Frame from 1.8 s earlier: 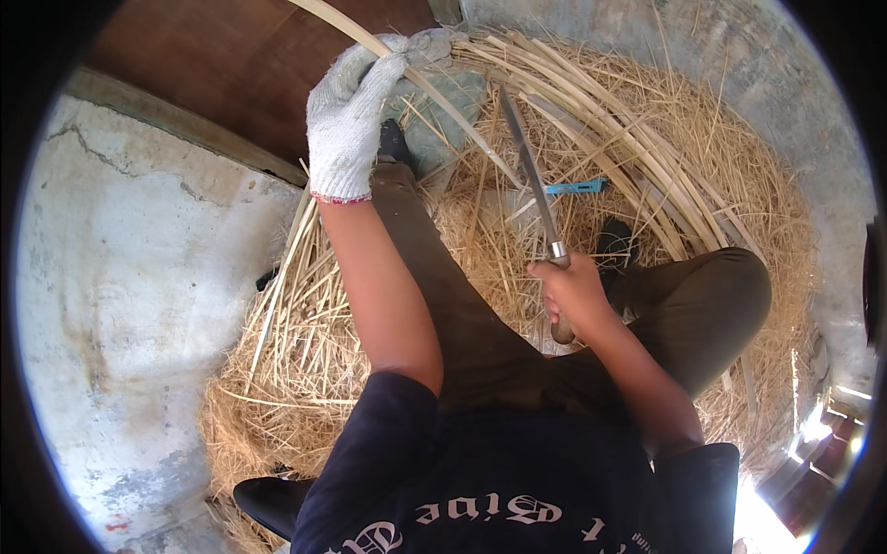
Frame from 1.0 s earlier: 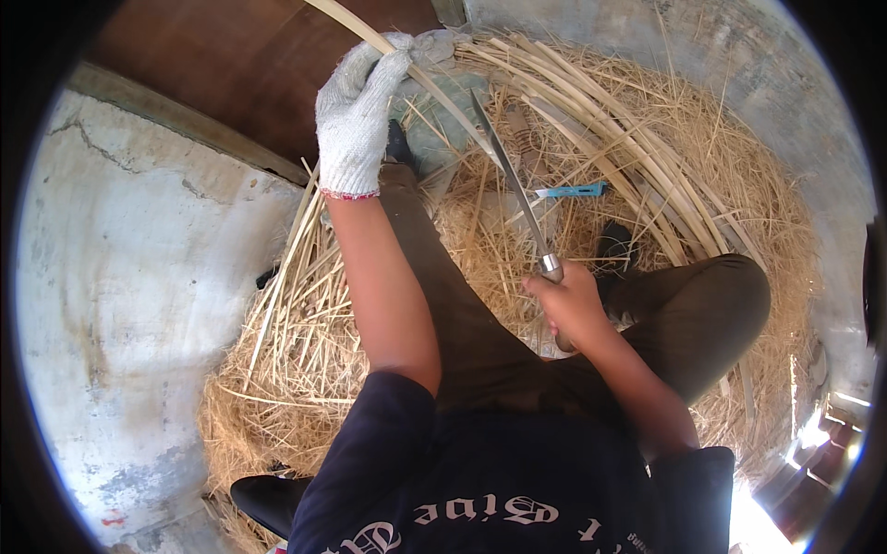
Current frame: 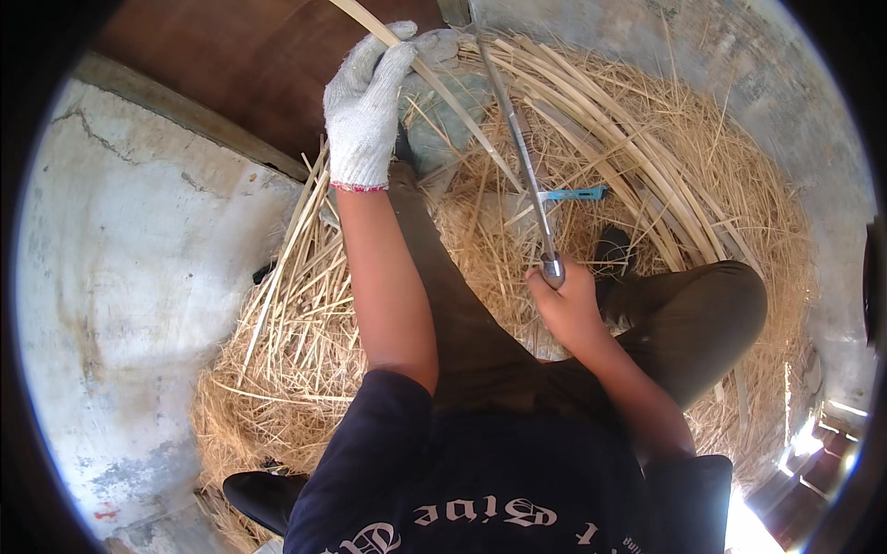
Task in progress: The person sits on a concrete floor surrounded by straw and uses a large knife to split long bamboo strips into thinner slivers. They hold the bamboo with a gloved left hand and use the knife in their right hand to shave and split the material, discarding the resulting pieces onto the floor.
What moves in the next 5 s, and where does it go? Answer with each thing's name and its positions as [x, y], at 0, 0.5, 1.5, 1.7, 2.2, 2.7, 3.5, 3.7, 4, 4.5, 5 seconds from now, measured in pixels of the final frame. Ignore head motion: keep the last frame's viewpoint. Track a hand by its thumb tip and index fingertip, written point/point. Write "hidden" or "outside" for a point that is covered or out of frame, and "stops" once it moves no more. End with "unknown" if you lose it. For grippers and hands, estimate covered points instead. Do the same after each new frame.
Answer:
long bamboo strip: [421, 68] [411, 69] [408, 71] [406, 70] [407, 70] [324, 91] [291, 162] [282, 170] [272, 158] [318, 50] [391, 30]
large knife with wooden handle: [528, 173] [523, 216] [519, 214] [510, 202] [510, 210] [502, 207] [509, 192] [501, 186] [574, 219] [554, 213] [529, 190]
left hand: [402, 50]/[398, 34] [394, 50]/[390, 35] [400, 44]/[394, 33] [393, 44]/[391, 34] [389, 43]/[383, 34] [232, 56]/[241, 40] [87, 303]/[87, 321] [83, 326]/[85, 346] [90, 301]/[82, 284] [338, 51]/[357, 41] [421, 45]/[402, 40]
right hand: [530, 278]/[540, 288] [533, 282]/[546, 294] [529, 277]/[537, 287] [526, 274]/[534, 281] [523, 274]/[528, 279] [522, 273]/[531, 277] [526, 265]/[534, 269] [525, 263]/[533, 265] [547, 252]/[557, 258] [531, 260]/[547, 268] [523, 281]/[532, 295]

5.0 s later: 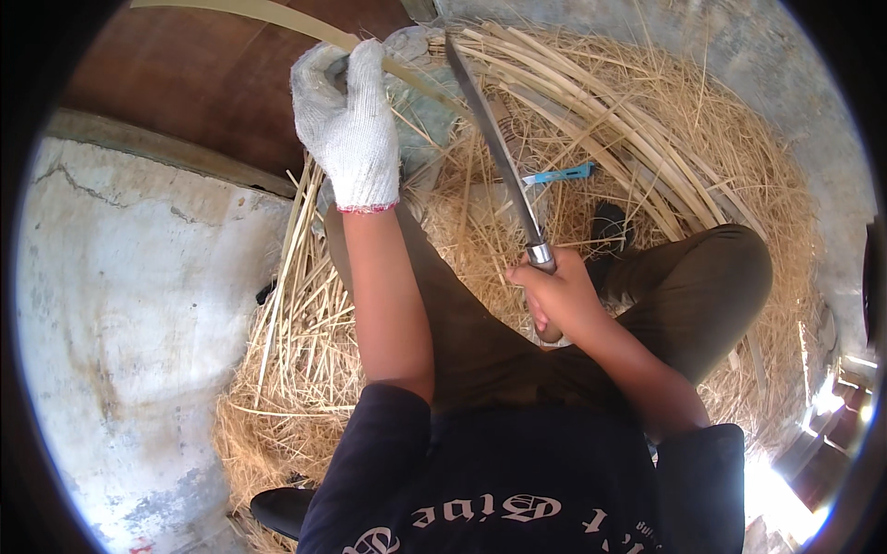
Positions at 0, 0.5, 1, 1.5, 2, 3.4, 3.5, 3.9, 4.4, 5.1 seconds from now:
long bamboo strip: [340, 39] [372, 39] [367, 40] [368, 40] [365, 41] [349, 51] [314, 50] [300, 61] [336, 87] [353, 97]
large knife with wooden handle: [510, 177] [510, 183] [521, 164] [521, 157] [512, 157] [492, 169] [540, 216] [535, 180] [533, 184] [527, 185]
left hand: [371, 48]/[353, 47] [381, 52]/[370, 44] [381, 50]/[372, 46] [380, 49]/[370, 46] [376, 51]/[365, 48] [377, 55]/[374, 47] [353, 49]/[352, 41] [330, 61]/[330, 47] [323, 54]/[296, 39] [341, 63]/[326, 63]
right hand: [515, 271]/[526, 284] [521, 276]/[534, 288] [533, 261]/[545, 272] [527, 258]/[540, 268] [533, 256]/[542, 261] [527, 240]/[534, 247] [537, 242]/[541, 250] [531, 237]/[538, 247] [525, 248]/[540, 260] [524, 254]/[537, 266]

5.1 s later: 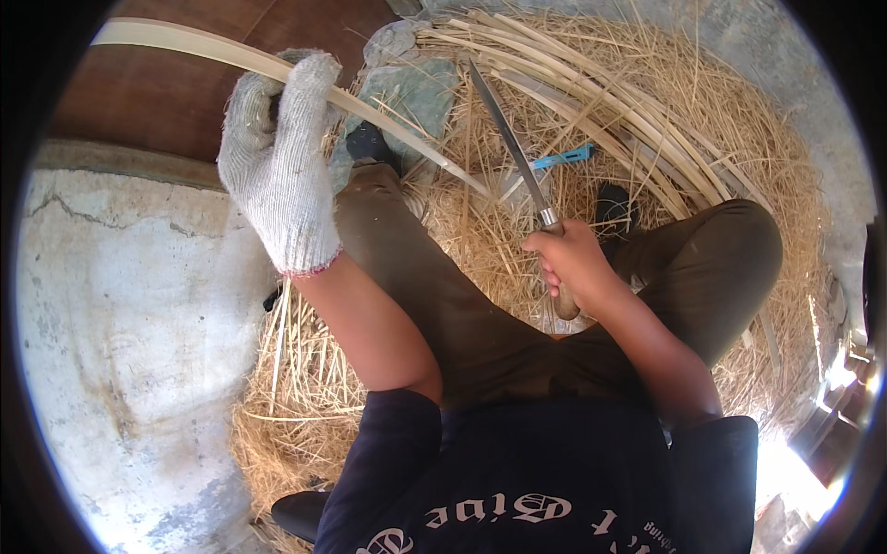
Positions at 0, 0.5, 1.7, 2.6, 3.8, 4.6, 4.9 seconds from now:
long bamboo strip: [337, 96] [284, 112] [421, 77] [404, 69] [401, 72] [393, 73] [389, 77]
large knife with wooden handle: [527, 172] [530, 168] [527, 168] [530, 174] [529, 149] [527, 144] [511, 200]
left hand: [320, 62]/[306, 64] [225, 81]/[233, 71] [401, 40]/[398, 38] [390, 48]/[382, 43] [387, 48]/[380, 40] [378, 53]/[367, 49] [372, 54]/[366, 47]
right hand: [528, 242]/[542, 253] [531, 238]/[546, 253] [528, 243]/[544, 252] [521, 260]/[534, 271] [525, 251]/[534, 264] [524, 243]/[533, 256] [525, 251]/[534, 260]

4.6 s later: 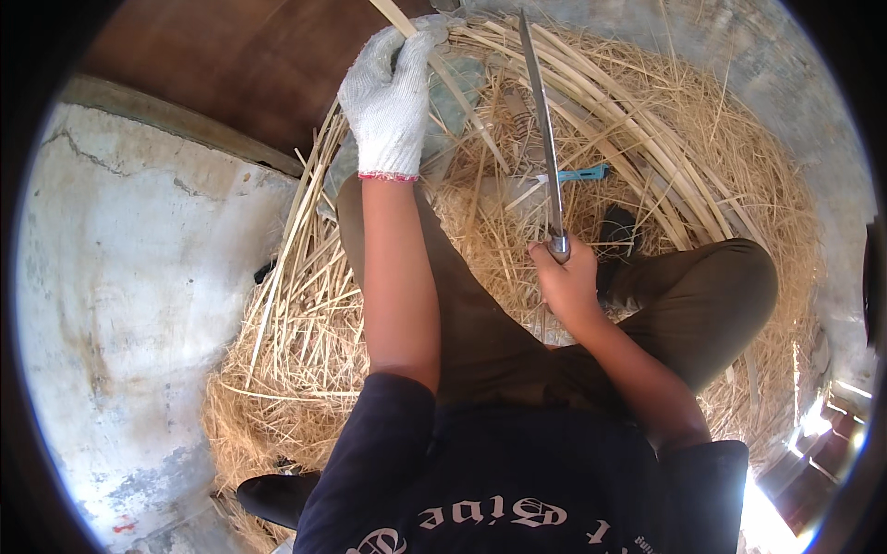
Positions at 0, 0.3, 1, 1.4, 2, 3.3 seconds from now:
long bamboo strip: [437, 62] [432, 66] [431, 70] [434, 71] [420, 70] [414, 71]
large knife with wooden handle: [549, 155] [524, 207] [563, 169] [556, 170] [526, 206] [536, 199]
left hand: [426, 40]/[415, 34] [421, 40]/[414, 32] [420, 44]/[420, 34] [424, 47]/[425, 37] [416, 45]/[418, 36] [404, 50]/[403, 42]
right hand: [532, 251]/[539, 265] [530, 259]/[538, 268] [535, 248]/[543, 263] [536, 254]/[546, 265] [528, 271]/[538, 280] [529, 265]/[542, 277]

